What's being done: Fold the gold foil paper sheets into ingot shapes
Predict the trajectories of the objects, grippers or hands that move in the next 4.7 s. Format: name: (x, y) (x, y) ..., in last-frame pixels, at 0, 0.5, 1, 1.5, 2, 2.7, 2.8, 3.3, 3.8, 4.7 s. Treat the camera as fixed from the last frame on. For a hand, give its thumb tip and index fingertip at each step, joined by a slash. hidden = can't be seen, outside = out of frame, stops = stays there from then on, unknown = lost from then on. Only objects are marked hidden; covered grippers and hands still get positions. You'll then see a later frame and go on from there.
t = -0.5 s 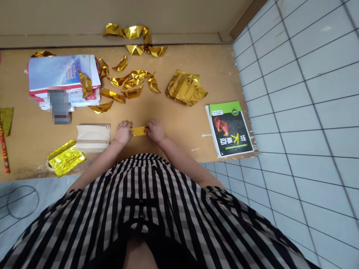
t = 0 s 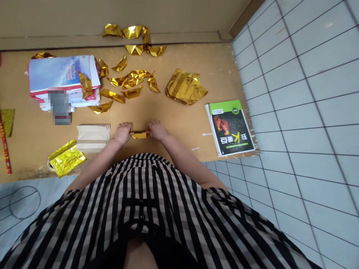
folded gold foil paper strip: (139, 134) (139, 120) (137, 128) (137, 128) (137, 128) (140, 128) (139, 128) (139, 127) (136, 128) (139, 128)
left hand: (131, 132)/(131, 132) (127, 122)/(130, 125) (129, 135)/(132, 133) (134, 140)/(135, 132) (135, 140)/(135, 132) (142, 139)/(143, 129) (142, 139)/(143, 129) (141, 139)/(141, 128) (134, 144)/(130, 131) (140, 142)/(138, 129)
right hand: (146, 131)/(145, 130) (147, 120)/(144, 121) (146, 133)/(142, 130) (140, 136)/(137, 131) (143, 137)/(140, 131) (146, 137)/(142, 130) (144, 136)/(141, 128) (139, 137)/(140, 126) stops

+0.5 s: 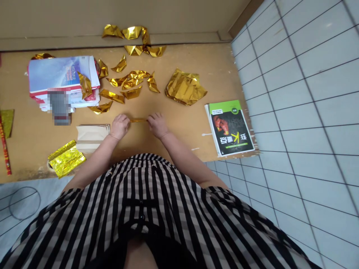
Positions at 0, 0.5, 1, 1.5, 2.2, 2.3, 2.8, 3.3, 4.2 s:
folded gold foil paper strip: (139, 120) (137, 129) (137, 128) (137, 128) (139, 128) (139, 128) (139, 128) (136, 129) (139, 128)
left hand: (126, 123)/(129, 125) (129, 136)/(132, 133) (134, 141)/(135, 133) (134, 140)/(135, 133) (141, 139)/(142, 129) (142, 139)/(143, 129) (141, 140)/(141, 128) (133, 145)/(130, 132) (140, 142)/(138, 129)
right hand: (147, 121)/(144, 122) (146, 134)/(142, 131) (140, 137)/(136, 131) (143, 137)/(140, 132) (145, 137)/(142, 131) (143, 136)/(141, 128) (139, 138)/(139, 126) stops

